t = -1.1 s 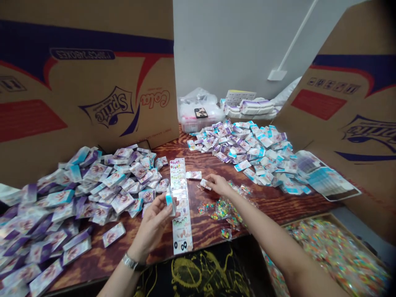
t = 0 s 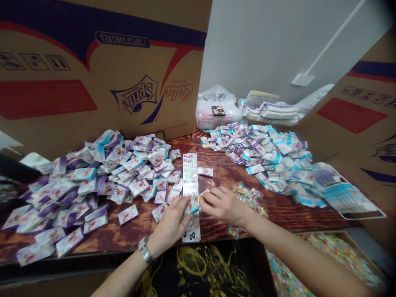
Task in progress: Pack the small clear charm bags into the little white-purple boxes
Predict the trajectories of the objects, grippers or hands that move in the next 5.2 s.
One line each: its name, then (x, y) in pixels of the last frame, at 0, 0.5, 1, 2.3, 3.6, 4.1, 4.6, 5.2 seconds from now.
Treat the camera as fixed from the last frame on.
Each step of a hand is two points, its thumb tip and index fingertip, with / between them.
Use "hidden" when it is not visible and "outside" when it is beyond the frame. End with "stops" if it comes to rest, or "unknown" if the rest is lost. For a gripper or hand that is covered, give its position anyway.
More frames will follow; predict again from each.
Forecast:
left hand: (189, 213)/(193, 196) (191, 213)/(195, 197) (189, 213)/(194, 196) (190, 213)/(193, 195) (191, 212)/(192, 192) (192, 211)/(191, 192) (189, 210)/(188, 190) (113, 148)/(93, 130)
right hand: (206, 204)/(200, 205) (204, 205)/(197, 204) (199, 204)/(198, 200) (202, 200)/(204, 196) (197, 202)/(195, 197) (200, 207)/(195, 195) (196, 207)/(194, 194) (193, 180)/(190, 169)

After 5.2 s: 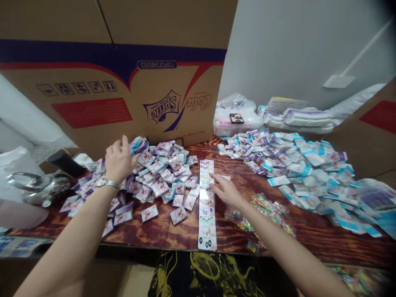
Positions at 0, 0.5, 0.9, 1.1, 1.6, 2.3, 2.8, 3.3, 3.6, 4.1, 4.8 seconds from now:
small white-purple box: (224, 178) (224, 178) (224, 178) (224, 178) (224, 178) (224, 178) (224, 178) (224, 178) (218, 178) (205, 176) (197, 199)
white printed sticker strip: (207, 203) (207, 203) (207, 204) (205, 204) (201, 217) (205, 210) (208, 211) (237, 187) (229, 191) (233, 186) (237, 199)
left hand: (143, 153)/(129, 137) (209, 228)/(213, 214) (212, 231)/(215, 220) (214, 231)/(215, 224) (198, 202)/(207, 206) (204, 220)/(210, 210) (209, 219)/(207, 205) (227, 187)/(233, 179) (234, 181)/(239, 176) (214, 175)/(211, 175) (200, 199)/(200, 194)
right hand: (211, 187)/(208, 175) (207, 202)/(203, 188) (204, 201)/(201, 190) (207, 196)/(204, 194) (217, 232)/(208, 230) (212, 230)/(203, 223) (209, 215)/(206, 205) (237, 188)/(235, 191) (229, 192)/(231, 192) (233, 189)/(232, 184) (238, 203)/(240, 204)

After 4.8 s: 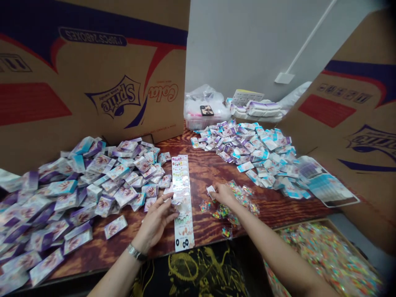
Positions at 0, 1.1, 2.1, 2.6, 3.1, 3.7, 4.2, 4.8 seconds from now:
small white-purple box: (170, 200) (174, 214) (178, 212) (177, 207) (179, 213) (179, 212) (176, 217) hidden
white printed sticker strip: (211, 191) (183, 207) hidden hidden hidden hidden hidden hidden
left hand: (172, 200)/(172, 195) (171, 208)/(169, 211) (174, 220)/(174, 201) (173, 218)/(172, 197) (174, 221)/(179, 205) (175, 220)/(173, 198) (171, 218)/(167, 195) (151, 192)/(146, 173)
right hand: (212, 194)/(214, 194) (188, 214)/(183, 214) (183, 207)/(180, 206) (183, 213)/(174, 207) (181, 210)/(178, 205) (182, 209)/(176, 209) (180, 218)/(172, 208) (180, 202)/(175, 186)

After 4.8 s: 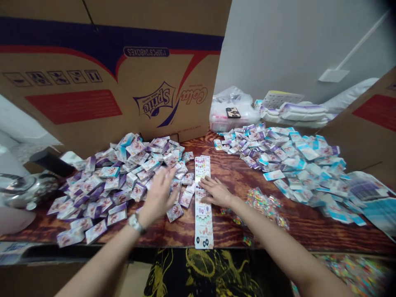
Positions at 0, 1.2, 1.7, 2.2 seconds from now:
white printed sticker strip: (203, 201) (197, 218) stops
left hand: (180, 186)/(176, 168) (195, 202)/(203, 205) (205, 217)/(207, 214) (196, 211)/(199, 209)
right hand: (201, 201)/(197, 184) (209, 227)/(199, 225) (206, 215)/(198, 211) (203, 226)/(194, 223)

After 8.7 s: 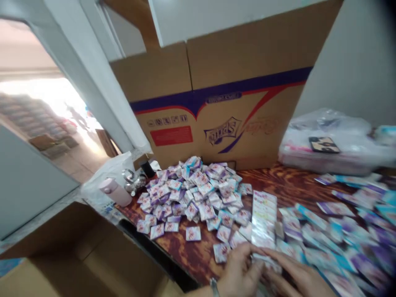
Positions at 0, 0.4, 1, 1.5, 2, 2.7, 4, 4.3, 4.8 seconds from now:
white printed sticker strip: (265, 262) outside outside outside outside outside outside hidden hidden
small white-purple box: hidden outside outside (304, 296) outside outside outside outside outside
left hand: (267, 262)/(264, 257) outside outside outside/(309, 282) outside/(276, 288) outside outside/(276, 294) outside/(278, 294) outside/(280, 288)
right hand: (266, 268)/(254, 251) outside outside outside outside outside outside outside outside

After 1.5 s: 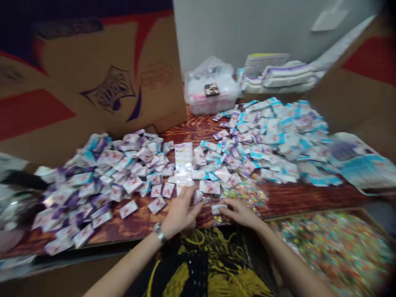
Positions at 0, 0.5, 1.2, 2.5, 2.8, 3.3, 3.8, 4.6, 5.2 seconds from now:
white printed sticker strip: (218, 210) (221, 221) (213, 203) (189, 212) hidden hidden hidden hidden hidden
small white-purple box: (197, 197) (184, 212) (178, 237) (182, 218) (182, 219) (183, 215) (182, 212) (182, 212) (179, 212)
left hand: (203, 202)/(203, 187) (192, 210)/(188, 204) (185, 250)/(189, 226) (187, 224)/(186, 207) (186, 226)/(186, 206) (186, 220)/(186, 203) (185, 218)/(185, 199) (185, 219)/(181, 200) (182, 215)/(174, 194)
right hand: (221, 212)/(220, 214) (222, 219)/(219, 216) (211, 205)/(210, 200) (205, 213)/(198, 211) (197, 226)/(187, 225) (191, 211)/(191, 209) (194, 215)/(188, 211) (189, 208)/(189, 205) (186, 216)/(184, 198)

